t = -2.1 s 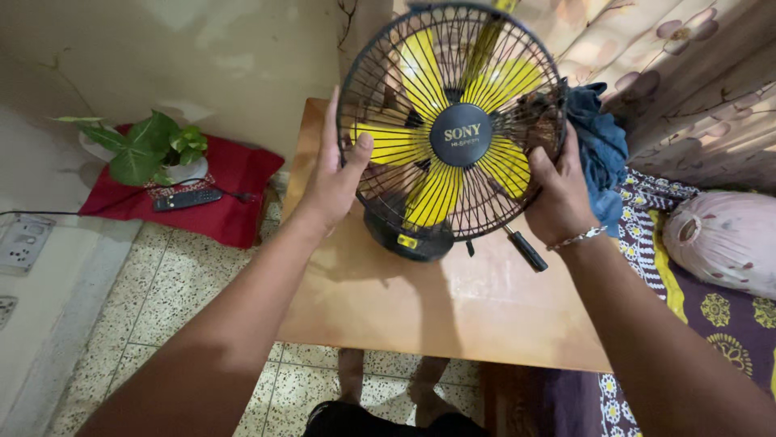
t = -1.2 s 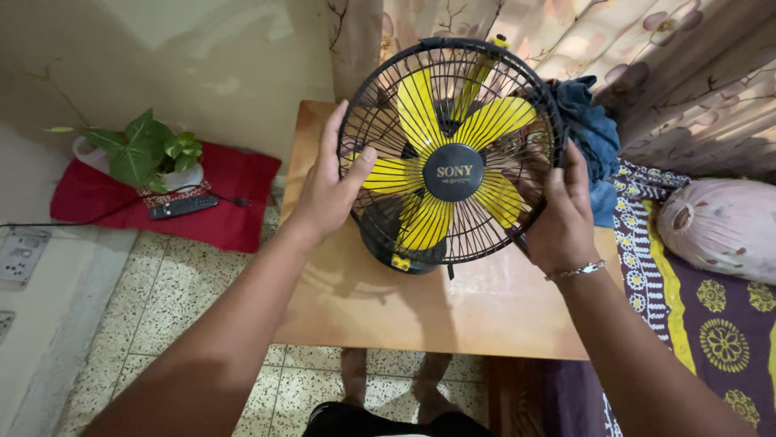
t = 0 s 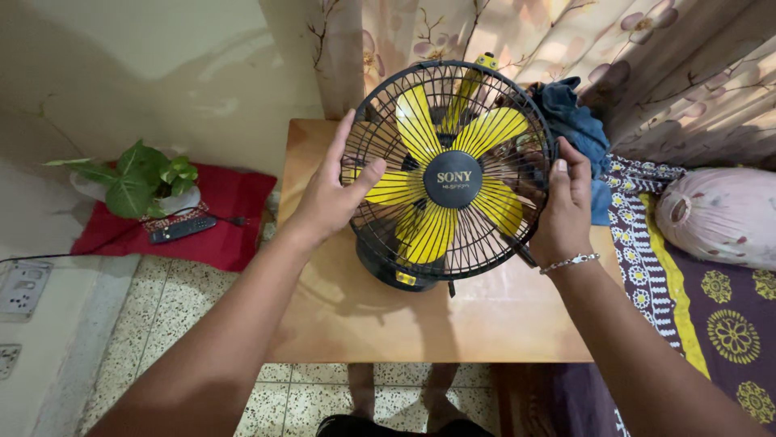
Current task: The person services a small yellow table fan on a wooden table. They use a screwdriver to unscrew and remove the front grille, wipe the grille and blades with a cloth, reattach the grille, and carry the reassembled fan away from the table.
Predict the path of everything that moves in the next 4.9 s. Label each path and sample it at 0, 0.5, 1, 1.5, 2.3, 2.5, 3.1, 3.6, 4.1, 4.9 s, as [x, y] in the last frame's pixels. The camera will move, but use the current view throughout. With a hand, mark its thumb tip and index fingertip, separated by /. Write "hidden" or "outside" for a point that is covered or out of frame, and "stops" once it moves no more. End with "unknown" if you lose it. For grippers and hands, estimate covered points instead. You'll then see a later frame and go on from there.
small yellow and black table fan: [446, 174] [449, 174] [457, 175] [463, 182] [466, 186] [465, 186] [463, 187] [462, 190] stops
left hand: [381, 164]/[353, 111] [382, 166]/[353, 115] [404, 172]/[372, 101] [428, 119]/[384, 76] [431, 137]/[407, 84] [429, 137]/[413, 84] [449, 129]/[427, 78] [457, 130]/[436, 76] [458, 127]/[443, 52] [461, 133]/[457, 61]
right hand: [561, 163]/[559, 142] [533, 164]/[553, 133] [535, 160]/[557, 136] [534, 171]/[570, 139] [552, 174]/[565, 151] [550, 172]/[565, 155] [534, 188]/[572, 166] [528, 191]/[576, 168] [527, 192]/[574, 168] [537, 206]/[581, 177]

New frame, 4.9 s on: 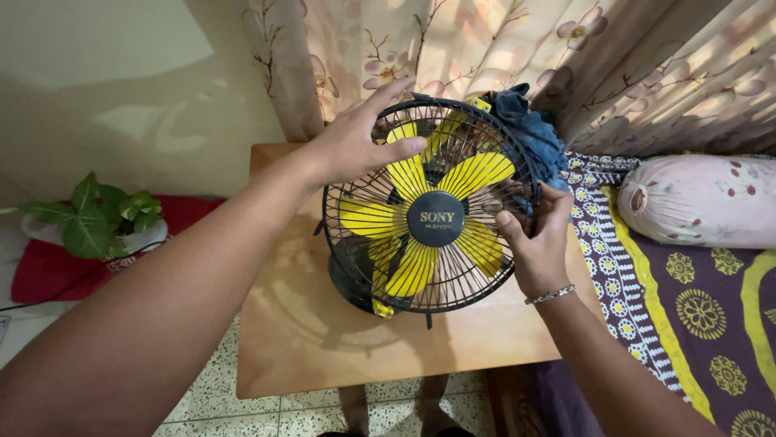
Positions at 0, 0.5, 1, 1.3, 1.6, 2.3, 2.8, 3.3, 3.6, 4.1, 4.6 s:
small yellow and black table fan: [429, 209] [427, 209] [426, 208] [425, 214] [430, 214] [431, 194] [365, 211] [348, 219] [354, 218] [355, 217] [371, 224]
left hand: [419, 150]/[409, 81] [411, 148]/[405, 86] [410, 135]/[406, 86] [411, 129]/[410, 104] [407, 137]/[405, 92] [369, 199]/[339, 153] [297, 216]/[293, 201] [281, 222]/[286, 219] [283, 221]/[295, 219] [288, 209]/[290, 203] [308, 213]/[301, 198]
right hand: [499, 212]/[538, 180] [497, 210]/[530, 168] [497, 207]/[528, 169] [500, 210]/[528, 175] [509, 207]/[538, 175] [521, 155]/[532, 148] [449, 154]/[440, 146] [398, 289]/[436, 188] [401, 264]/[442, 190] [407, 254]/[437, 209] [465, 206]/[462, 195]

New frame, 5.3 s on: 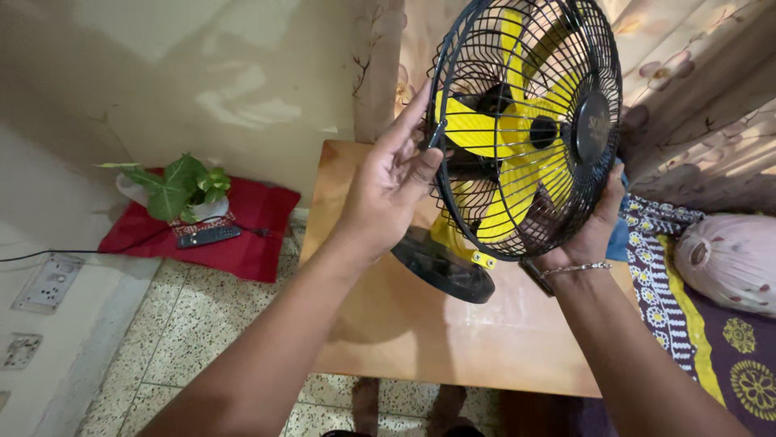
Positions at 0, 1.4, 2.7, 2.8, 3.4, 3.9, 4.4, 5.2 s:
small yellow and black table fan: [515, 140] [532, 124] [502, 178] [496, 181] [477, 208] [503, 170] [488, 175] [471, 176]
left hand: [445, 154]/[426, 85] [474, 90]/[437, 55] [431, 95]/[446, 71] [437, 83]/[452, 71] [419, 72]/[406, 64] [441, 193]/[415, 104] [372, 144]/[380, 105] [362, 136]/[367, 87]
right hand: [622, 163]/[552, 136] [638, 186]/[563, 144] [640, 185]/[582, 152] [636, 190]/[577, 158] [613, 198]/[553, 167] [639, 184]/[579, 153] [671, 119]/[619, 98] [616, 104]/[600, 102]

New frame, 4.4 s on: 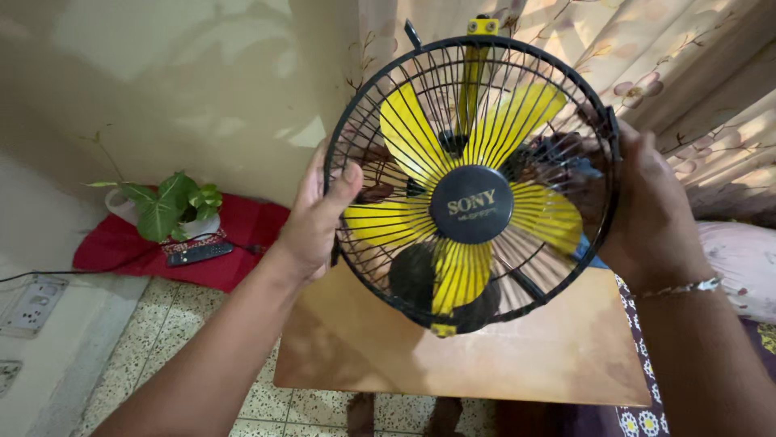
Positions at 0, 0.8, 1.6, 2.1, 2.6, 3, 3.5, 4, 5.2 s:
small yellow and black table fan: [470, 189] [455, 191] [471, 167] [490, 156] [494, 150] [472, 174] [474, 191] [479, 199] [451, 204]
left hand: [358, 163]/[366, 125] [349, 154]/[354, 108] [369, 82]/[405, 87] [364, 81]/[428, 100] [372, 56]/[410, 42] [330, 50]/[431, 114] [358, 125]/[420, 155] [362, 166]/[392, 177] [374, 69]/[414, 107]
right hand: [635, 135]/[589, 117] [586, 122]/[573, 120] [611, 126]/[557, 125] [622, 114]/[562, 107] [608, 124]/[563, 116] [603, 139]/[541, 136] [591, 152]/[533, 149] [604, 152]/[553, 150] [543, 189]/[572, 153]

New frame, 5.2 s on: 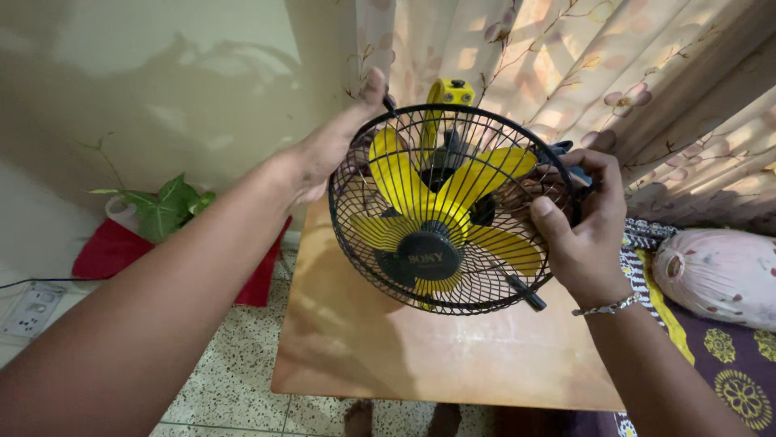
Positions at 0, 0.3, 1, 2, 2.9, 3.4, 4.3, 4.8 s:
small yellow and black table fan: [446, 212] [447, 211] [438, 214] [428, 220] [418, 209] [430, 214] [420, 179] [425, 184]
left hand: [369, 80]/[410, 117] [377, 86]/[409, 132] [342, 123]/[391, 140] [334, 132]/[386, 153] [310, 157]/[362, 167] [341, 171]/[383, 182] [353, 154]/[358, 144] [356, 166]/[342, 157]
right hand: [537, 197]/[565, 162] [537, 196]/[565, 160] [532, 158]/[541, 142] [548, 128]/[505, 163] [572, 119]/[479, 143] [529, 234]/[505, 140] [473, 213]/[476, 170] [479, 220]/[490, 178]

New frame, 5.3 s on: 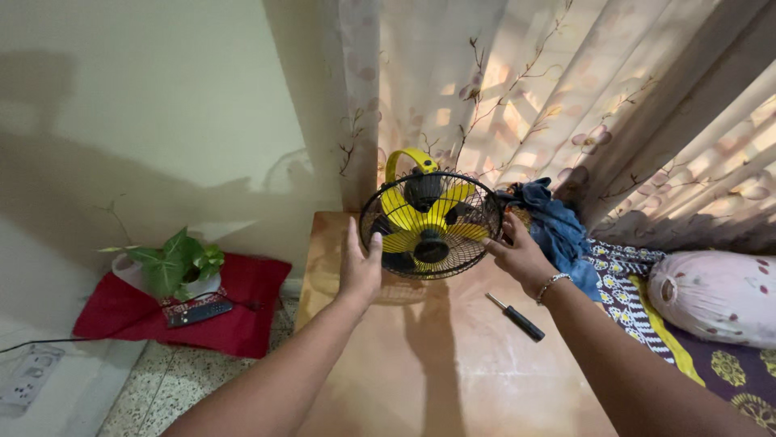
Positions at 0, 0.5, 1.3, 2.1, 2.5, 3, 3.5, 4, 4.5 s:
left hand: [379, 235]/[351, 218] [402, 324]/[394, 274] outside outside outside outside outside outside outside
right hand: [484, 241]/[506, 213] [477, 292]/[504, 253] outside outside outside outside outside outside outside

